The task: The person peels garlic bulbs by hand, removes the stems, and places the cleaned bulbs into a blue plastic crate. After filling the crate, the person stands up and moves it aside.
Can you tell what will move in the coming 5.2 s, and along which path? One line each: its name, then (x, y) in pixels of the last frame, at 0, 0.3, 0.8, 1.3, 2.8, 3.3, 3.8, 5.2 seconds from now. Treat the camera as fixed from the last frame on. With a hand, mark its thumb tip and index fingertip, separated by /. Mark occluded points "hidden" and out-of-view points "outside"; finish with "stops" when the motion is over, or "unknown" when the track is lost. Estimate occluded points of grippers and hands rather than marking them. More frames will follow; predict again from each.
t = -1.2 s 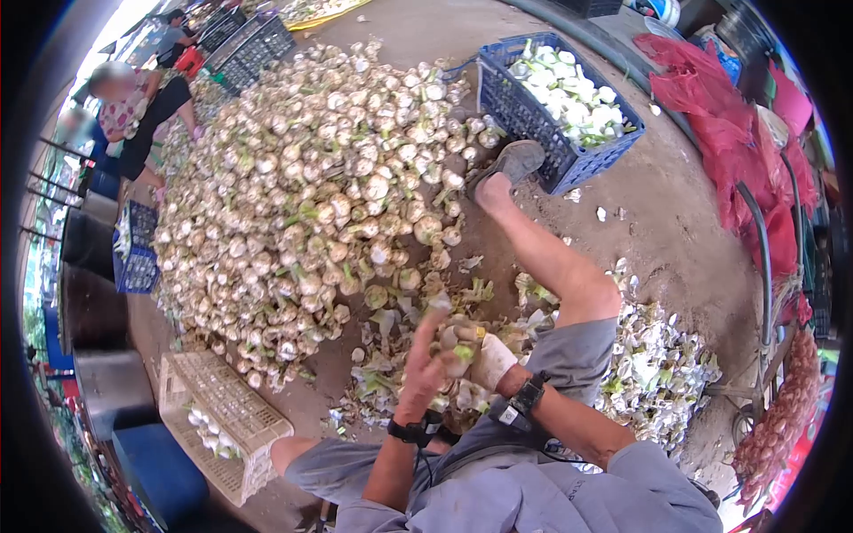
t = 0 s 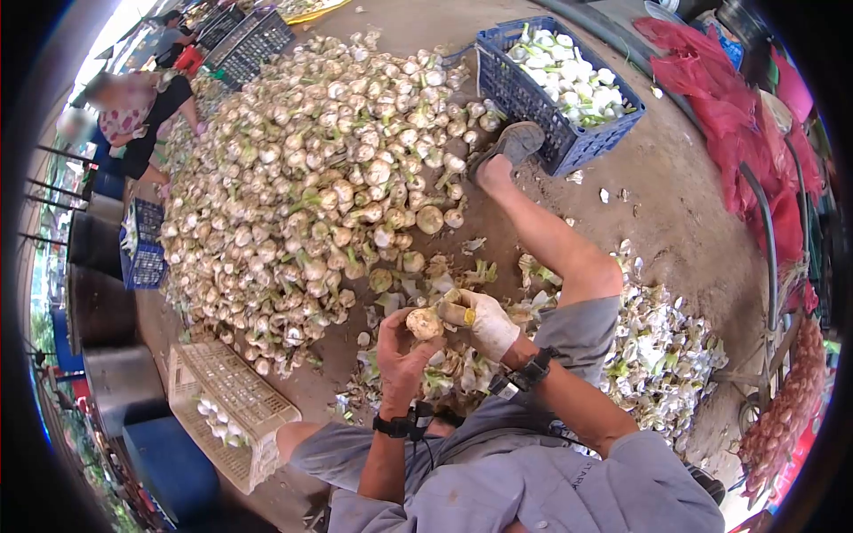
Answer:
garlic bulb with green stem: (424, 324) (412, 351) (415, 363) (413, 361) hidden hidden (401, 408) (358, 458)
garlic bulb with green stem: (381, 280) (381, 280) (381, 280) (381, 280) (382, 268) (403, 312) (395, 368) (344, 428)
small peeling knife: (449, 312) (441, 347) (443, 359) (448, 327) (436, 331) (427, 295) (427, 354) (474, 333)
left hand: (437, 337)/(414, 310) (390, 345)/(422, 345) (393, 364)/(410, 354) (397, 357)/(400, 345) (394, 276)/(387, 265) (413, 330)/(397, 302) (389, 377)/(399, 360) (330, 440)/(327, 416)
right hand: (444, 304)/(440, 308) (432, 344)/(435, 330) (434, 356)/(436, 348) (442, 342)/(445, 330) (427, 330)/(434, 327) (413, 292)/(420, 287) (418, 352)/(421, 337) (490, 330)/(489, 316)

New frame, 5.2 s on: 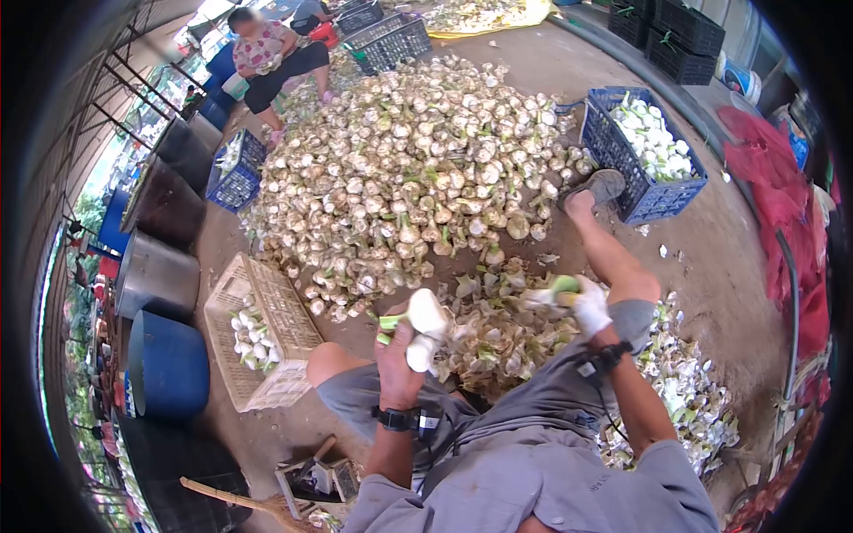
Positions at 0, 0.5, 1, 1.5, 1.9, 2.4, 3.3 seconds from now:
garlic bulb with green stem: (420, 354) (408, 363) (303, 370) hidden hidden hidden hidden
garlic bulb with green stem: (426, 313) (402, 321) (290, 335) hidden hidden hidden hidden
small peeling knife: (544, 296) (437, 326) (488, 321) hidden hidden hidden hidden
left hand: (406, 324)/(410, 307) (382, 337)/(403, 320) (269, 352)/(278, 339) (453, 304)/(451, 287) (501, 245)/(508, 234) (561, 130)/(558, 135) (647, 66)/(637, 68)
right hand: (558, 295)/(559, 286) (439, 326)/(435, 305) (492, 325)/(480, 297) (466, 290)/(460, 267) (503, 228)/(483, 248) (565, 96)/(554, 125) (761, 111)/(758, 122)

